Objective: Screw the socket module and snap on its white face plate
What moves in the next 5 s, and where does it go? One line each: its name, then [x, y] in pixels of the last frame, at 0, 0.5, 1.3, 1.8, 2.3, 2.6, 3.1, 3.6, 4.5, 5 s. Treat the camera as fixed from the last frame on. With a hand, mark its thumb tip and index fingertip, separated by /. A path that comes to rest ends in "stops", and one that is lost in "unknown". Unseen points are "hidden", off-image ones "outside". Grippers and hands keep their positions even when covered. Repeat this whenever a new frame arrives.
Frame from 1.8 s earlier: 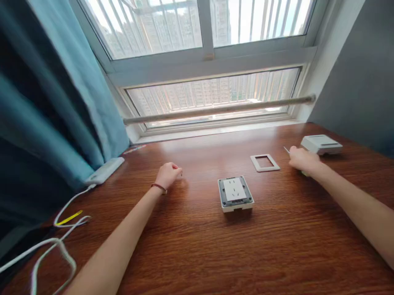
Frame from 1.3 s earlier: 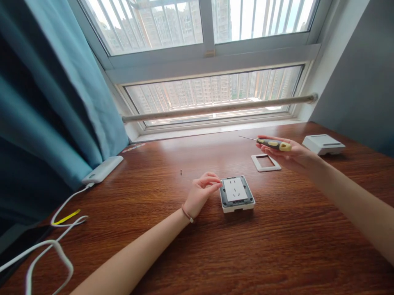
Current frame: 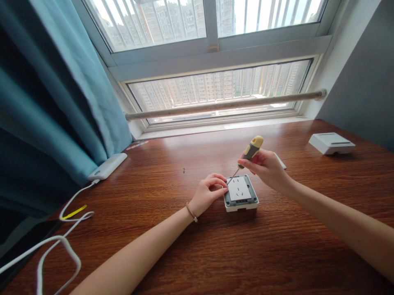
yellow and black screwdriver: [246, 158] [246, 157] [233, 160] [232, 158] [232, 159] [232, 161] stops
left hand: [228, 189]/[227, 189] [228, 189]/[227, 190] [228, 189]/[228, 190] [227, 189]/[227, 190] [227, 189]/[227, 190] [227, 189]/[227, 190] [234, 207]/[232, 177] [235, 214]/[231, 176] [237, 211]/[232, 176] [237, 211]/[233, 176]
right hand: [239, 161]/[242, 163] [239, 162]/[242, 163] [235, 166]/[236, 128] [234, 154]/[233, 140] [241, 153]/[226, 136] [232, 157]/[225, 144] [238, 152]/[228, 143] [233, 157]/[228, 147] [237, 156]/[222, 148] [238, 151]/[223, 144]

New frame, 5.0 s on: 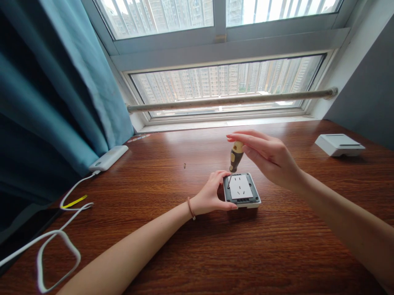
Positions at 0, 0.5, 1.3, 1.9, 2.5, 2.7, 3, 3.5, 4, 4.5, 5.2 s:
right hand: [244, 149]/[229, 140] [237, 151]/[242, 139] [237, 155]/[236, 140] [239, 149]/[240, 133] [242, 152]/[234, 140] [235, 153]/[237, 141] [246, 145]/[230, 132] [237, 155]/[238, 139] [247, 146]/[233, 139] [240, 151]/[234, 142] [238, 151]/[239, 140]

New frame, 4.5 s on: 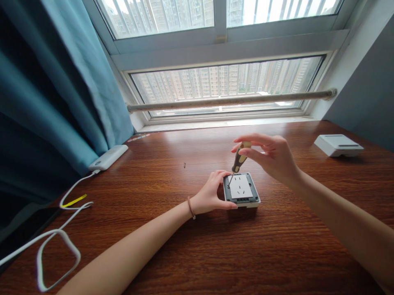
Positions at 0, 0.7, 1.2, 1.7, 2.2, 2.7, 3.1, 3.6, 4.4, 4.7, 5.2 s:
yellow and black screwdriver: [239, 161] [241, 159] [239, 158] [237, 159] [237, 159] [236, 158] [237, 159] [237, 158] [238, 161] [239, 162] [232, 166]
right hand: [240, 151]/[234, 142] [239, 151]/[239, 140] [248, 146]/[232, 138] [242, 149]/[232, 140] [244, 150]/[239, 145] [245, 149]/[230, 140] [245, 151]/[236, 143] [240, 149]/[232, 138] [238, 152]/[233, 141] [235, 152]/[239, 150] [239, 158]/[224, 150]

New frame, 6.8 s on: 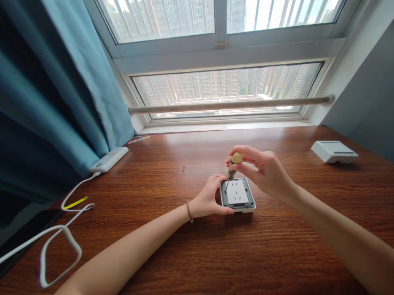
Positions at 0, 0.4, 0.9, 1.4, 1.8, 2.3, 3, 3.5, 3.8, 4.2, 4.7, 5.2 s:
yellow and black screwdriver: [233, 169] [234, 173] [238, 162] [255, 160] [251, 162] [238, 173] [233, 179] [219, 182] [205, 159] [222, 159] [221, 162] [223, 164]
small metal screw: [183, 168] [183, 168] [183, 168] [193, 169] [202, 170] [214, 172] [217, 176] [220, 163] [245, 182] [247, 183] [249, 185] [247, 188]
left hand: [234, 216]/[232, 181] [234, 216]/[231, 178] [234, 216]/[231, 180] [201, 167]/[196, 164] [185, 168]/[181, 171] [215, 171]/[215, 178] [221, 181]/[227, 184] [225, 187]/[229, 191] [217, 159]/[219, 162] [235, 157]/[233, 163] [232, 162]/[230, 166] [235, 163]/[232, 168]
right hand: [233, 166]/[229, 158] [226, 170]/[239, 168] [231, 159]/[237, 157] [248, 141]/[248, 151] [245, 143]/[244, 154] [230, 155]/[222, 170] [226, 166]/[215, 172] [228, 164]/[219, 167] [248, 182]/[246, 166] [248, 189]/[247, 177] [248, 191]/[246, 187] [247, 191]/[245, 176]

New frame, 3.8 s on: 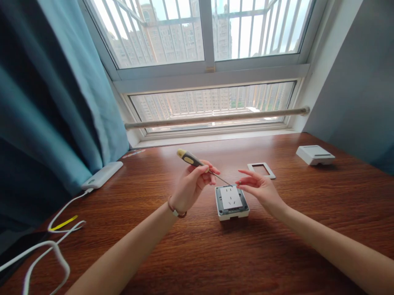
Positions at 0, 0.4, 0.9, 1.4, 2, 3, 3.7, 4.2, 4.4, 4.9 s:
yellow and black screwdriver: [199, 166] [215, 165] [214, 168] [216, 170] [220, 168] [234, 169] [237, 174] [236, 173] [235, 171] [236, 169]
small metal screw: [236, 185] [239, 187] [241, 189] [240, 191] [239, 191] [241, 192] [241, 194] stops
left hand: [209, 165]/[211, 167] [226, 163]/[224, 168] [224, 167]/[222, 171] [226, 168]/[224, 173] [232, 170]/[229, 175] [243, 179]/[238, 171] [245, 184]/[242, 181] [245, 184]/[242, 180] [243, 181]/[243, 175] [243, 179]/[244, 173]
right hand: [239, 185]/[237, 171] [240, 192]/[239, 182] [241, 195]/[239, 192] [240, 195]/[238, 181] [240, 196]/[238, 185] [241, 196]/[243, 194] [242, 198]/[244, 198] [242, 196]/[244, 195] [243, 190]/[238, 182] [249, 219]/[234, 180]

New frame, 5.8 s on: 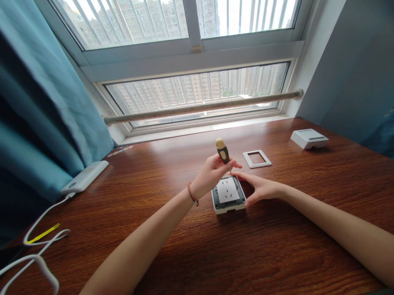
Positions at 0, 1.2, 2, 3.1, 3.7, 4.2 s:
yellow and black screwdriver: [225, 158] [225, 158] [229, 161] [226, 159] [235, 158] [233, 160]
left hand: [239, 163]/[237, 164] [235, 164]/[234, 156] [239, 169]/[237, 151] [239, 166]/[235, 155] [238, 166]/[231, 145] [240, 169]/[238, 161]

